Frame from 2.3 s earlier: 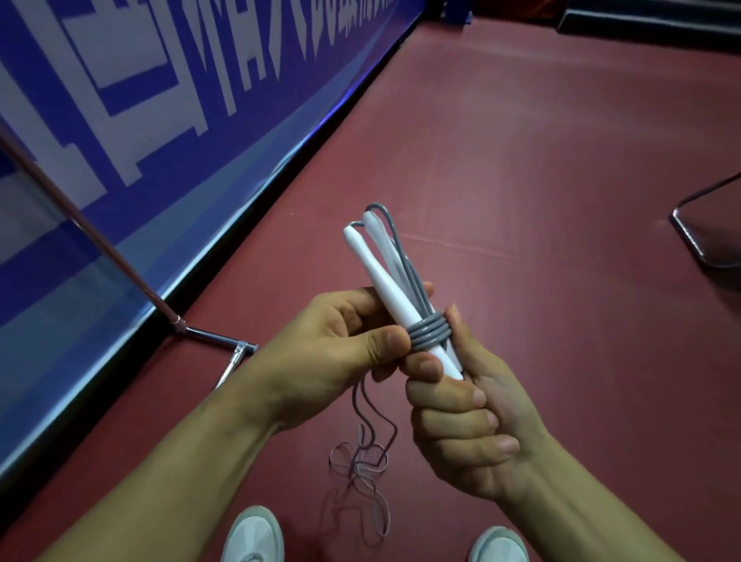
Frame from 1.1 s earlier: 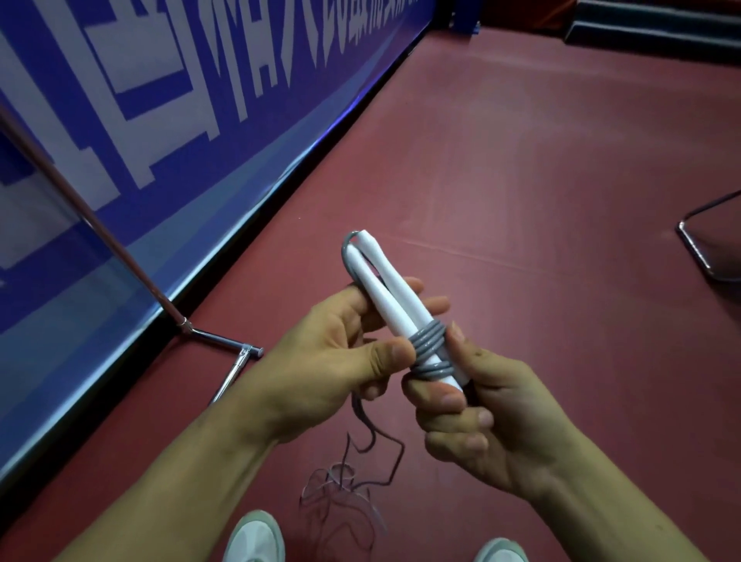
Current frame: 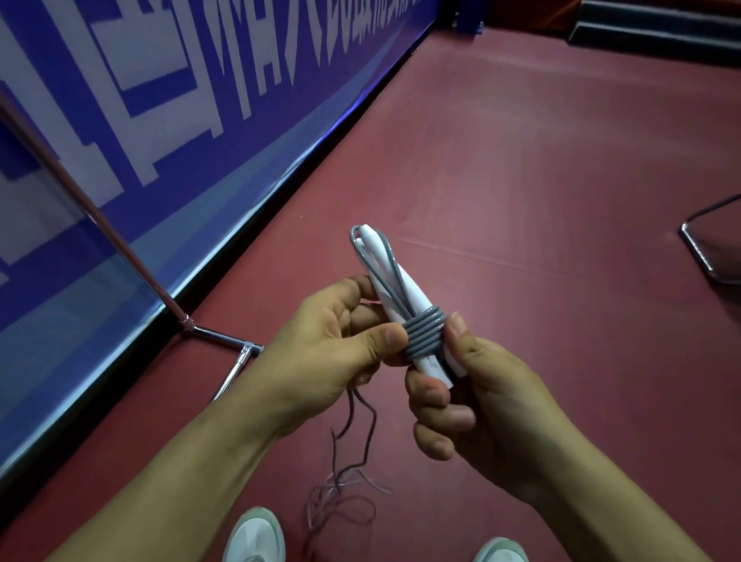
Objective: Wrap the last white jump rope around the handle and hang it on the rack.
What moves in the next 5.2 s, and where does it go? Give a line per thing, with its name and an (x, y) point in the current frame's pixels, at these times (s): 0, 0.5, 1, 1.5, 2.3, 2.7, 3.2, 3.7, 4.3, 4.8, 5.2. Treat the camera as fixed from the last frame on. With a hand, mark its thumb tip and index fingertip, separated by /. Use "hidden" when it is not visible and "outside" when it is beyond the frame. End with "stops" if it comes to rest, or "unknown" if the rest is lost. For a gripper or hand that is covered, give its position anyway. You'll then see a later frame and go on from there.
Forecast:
white-handled jump rope with gray cord: (418, 324) (411, 330) (409, 331) (421, 330) (428, 332) (395, 341) (433, 349) (419, 347) (421, 349) (421, 350) (416, 354)
left hand: (410, 331)/(407, 297) (410, 336)/(418, 303) (406, 327)/(400, 322) (414, 338)/(443, 307) (415, 346)/(438, 321) (389, 333)/(392, 336) (437, 349)/(443, 306) (417, 336)/(418, 321) (412, 346)/(411, 335) (399, 342)/(411, 328) (411, 344)/(412, 326)
right hand: (442, 313)/(379, 343) (419, 320)/(374, 381) (407, 336)/(377, 370) (433, 314)/(373, 381) (410, 380)/(377, 384) (379, 377)/(401, 351) (398, 402)/(395, 384) (380, 393)/(393, 387) (409, 407)/(379, 410) (397, 409)/(422, 390) (399, 404)/(384, 390)

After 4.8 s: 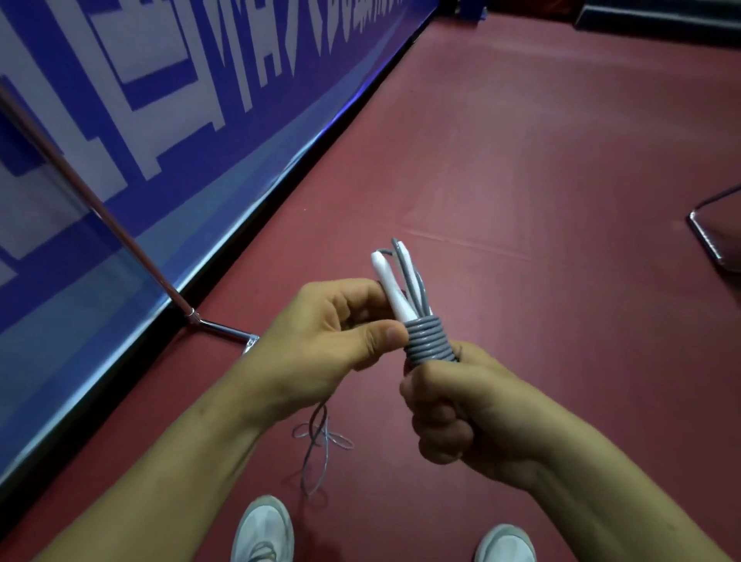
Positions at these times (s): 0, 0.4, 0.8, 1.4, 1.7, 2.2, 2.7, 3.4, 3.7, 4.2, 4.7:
white-handled jump rope with gray cord: (427, 338) (422, 342) (427, 340) (413, 346) (431, 334) (427, 344) (441, 346) (434, 339) (432, 339) (421, 341) (406, 354)
left hand: (406, 331)/(417, 316) (417, 332)/(418, 315) (409, 319)/(409, 320) (404, 323)/(402, 321) (407, 312)/(412, 310) (408, 329)/(412, 314) (430, 315)/(435, 303) (409, 328)/(426, 295) (407, 326)/(415, 284) (412, 323)/(424, 289) (390, 321)/(399, 310)
right hand: (404, 396)/(429, 377) (406, 392)/(391, 378) (395, 374)/(410, 379) (384, 384)/(394, 361) (382, 366)/(406, 370) (381, 384)/(410, 363) (409, 396)/(423, 398) (395, 354)/(418, 300) (388, 346)/(416, 304) (397, 363)/(405, 326) (400, 326)/(366, 333)

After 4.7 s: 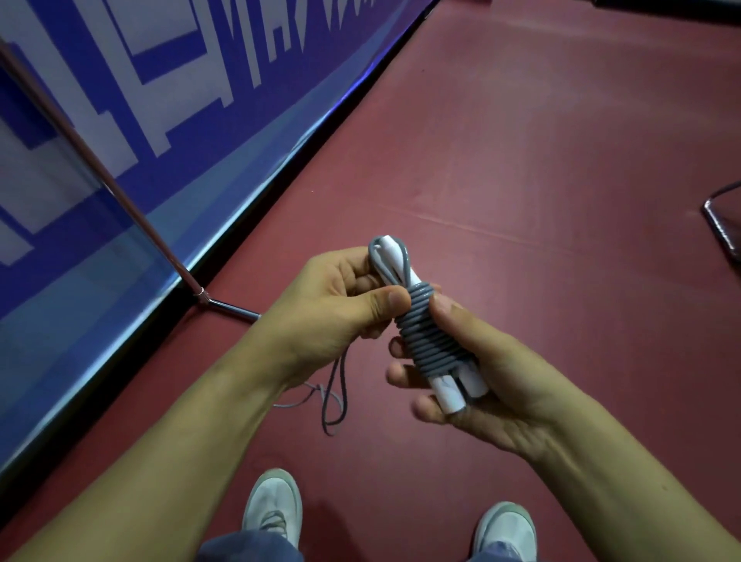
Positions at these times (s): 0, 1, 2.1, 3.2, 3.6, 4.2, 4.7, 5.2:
white-handled jump rope with gray cord: (426, 329) (429, 327) (450, 324) (455, 340) (446, 336) (464, 352) (426, 335) (451, 340)
left hand: (410, 296)/(418, 286) (409, 288)/(413, 290) (426, 294)/(439, 263) (423, 304)/(450, 285) (417, 300)/(425, 270) (430, 307)/(449, 265) (406, 289)/(406, 281) (422, 289)/(434, 277)
right hand: (423, 300)/(385, 308) (390, 357)/(414, 331) (424, 340)/(409, 300) (417, 361)/(424, 348) (408, 334)/(425, 280) (439, 338)/(422, 343) (389, 364)/(408, 347) (427, 363)/(415, 370)

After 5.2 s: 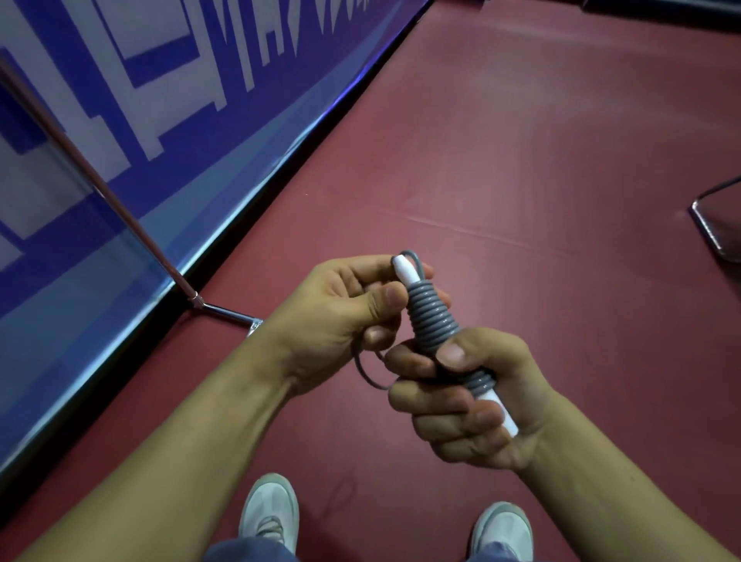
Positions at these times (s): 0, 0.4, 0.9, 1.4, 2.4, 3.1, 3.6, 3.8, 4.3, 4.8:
white-handled jump rope with gray cord: (446, 343) (430, 347) (441, 348) (445, 344) (432, 344) (431, 334) (435, 339) (437, 342) (443, 331) (435, 331)
left hand: (417, 293)/(429, 280) (410, 291)/(407, 290) (411, 290)/(435, 289) (419, 292)/(437, 280) (404, 284)/(417, 266) (397, 293)/(406, 282) (397, 296)/(412, 260) (400, 294)/(413, 269) (401, 278)/(416, 249) (415, 287)/(419, 267)
right hand: (422, 366)/(411, 373) (380, 355)/(400, 363) (408, 358)/(396, 359) (413, 366)/(418, 362) (403, 385)/(424, 375) (387, 325)/(409, 285) (422, 331)/(375, 308) (422, 329)/(377, 338) (436, 301)/(407, 354) (387, 333)/(403, 340)

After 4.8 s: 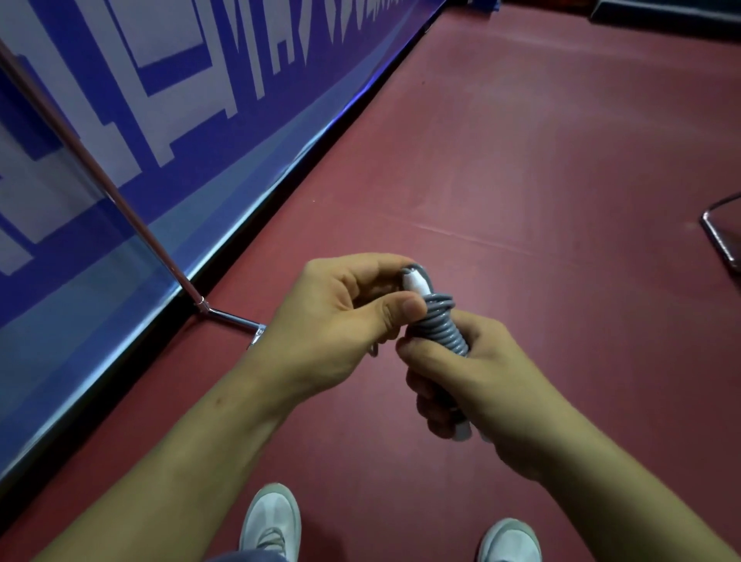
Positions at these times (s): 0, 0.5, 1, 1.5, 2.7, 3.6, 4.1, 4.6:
white-handled jump rope with gray cord: (449, 346) (458, 373) (436, 361) (473, 338) (473, 329) (455, 330) (462, 331) (455, 334)
left hand: (429, 301)/(433, 280) (419, 318)/(436, 288) (407, 311)/(418, 301) (403, 301)/(416, 290) (389, 306)/(408, 293) (426, 296)/(419, 304) (423, 296)/(425, 304) (428, 304)/(423, 312)
right hand: (399, 346)/(415, 355) (435, 358)/(420, 390) (399, 346)/(411, 338) (431, 333)/(433, 313) (434, 324)/(453, 301) (429, 338)/(437, 306) (423, 332)/(433, 302) (427, 341)/(436, 304)

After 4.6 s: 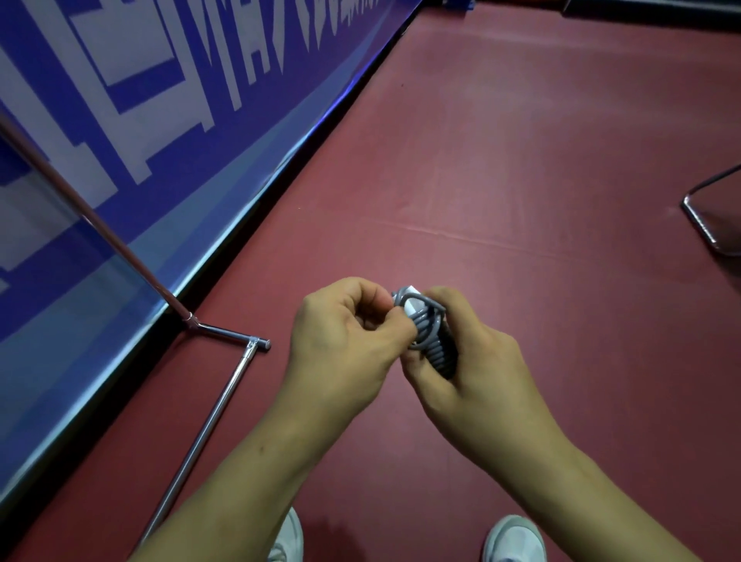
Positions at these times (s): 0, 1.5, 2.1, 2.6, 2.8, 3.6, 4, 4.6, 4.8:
white-handled jump rope with gray cord: (432, 340) (395, 325) (417, 316) (428, 312) (431, 311) (408, 339) (391, 340) (393, 339) (397, 350)
left hand: (404, 311)/(399, 320) (364, 302)/(341, 320) (374, 294)/(392, 287) (389, 294)/(390, 281) (379, 297)/(385, 285) (378, 321)/(364, 338) (362, 316)/(355, 318) (366, 324)/(369, 331) (375, 325)/(377, 339)
right hand: (405, 348)/(411, 311) (375, 342)/(376, 297) (397, 330)/(400, 280) (403, 323)/(408, 282) (406, 323)/(410, 282) (382, 352)/(392, 318) (378, 354)/(388, 316) (384, 346)/(383, 307) (383, 355)/(380, 302)

